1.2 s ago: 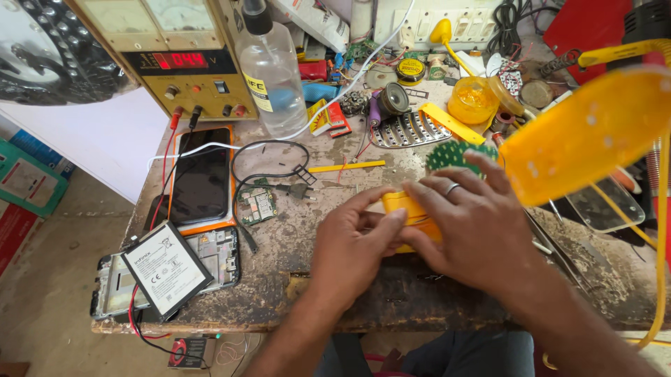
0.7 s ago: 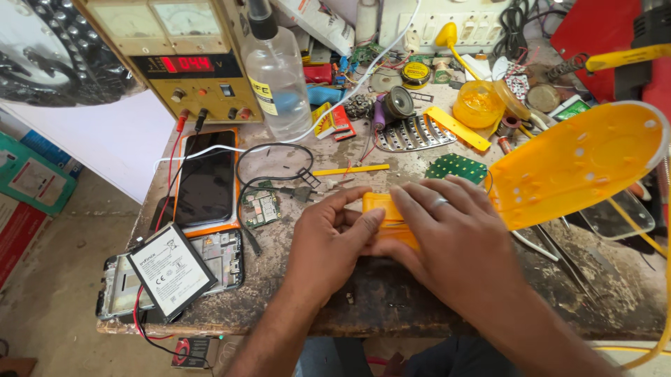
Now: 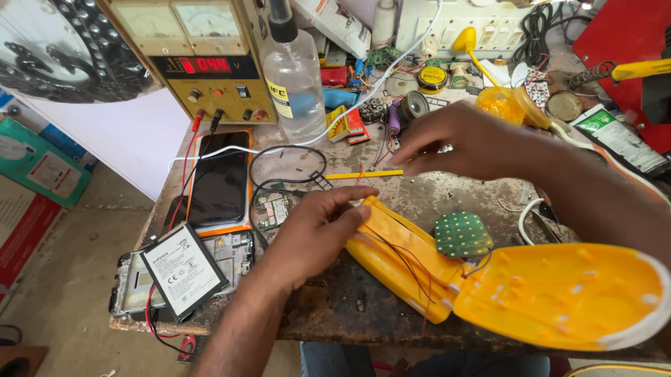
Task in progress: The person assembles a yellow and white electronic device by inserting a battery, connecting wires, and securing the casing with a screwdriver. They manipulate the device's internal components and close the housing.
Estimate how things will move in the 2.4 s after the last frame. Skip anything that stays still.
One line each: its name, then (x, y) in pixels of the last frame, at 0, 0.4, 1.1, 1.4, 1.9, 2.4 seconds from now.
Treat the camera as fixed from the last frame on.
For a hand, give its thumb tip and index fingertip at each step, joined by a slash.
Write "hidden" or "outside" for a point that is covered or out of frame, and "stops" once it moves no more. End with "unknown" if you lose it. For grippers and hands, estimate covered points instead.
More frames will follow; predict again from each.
yellow folding lamp with wired green LED board: (451, 279) (440, 281) (378, 296) (376, 288) (375, 284) (387, 282)
small metal hinge pin with white head: hidden hidden hidden (420, 196) (408, 203) (411, 202)
left hand: (364, 215)/(373, 197) (375, 199)/(389, 189) (370, 219)/(385, 212) (382, 206)/(398, 201) (381, 208)/(398, 201) (385, 192)/(381, 198)
right hand: (417, 175)/(403, 163) (388, 194)/(383, 184) (379, 181)/(375, 166) (443, 195)/(434, 186) (426, 208)/(418, 198) (418, 212)/(413, 198)

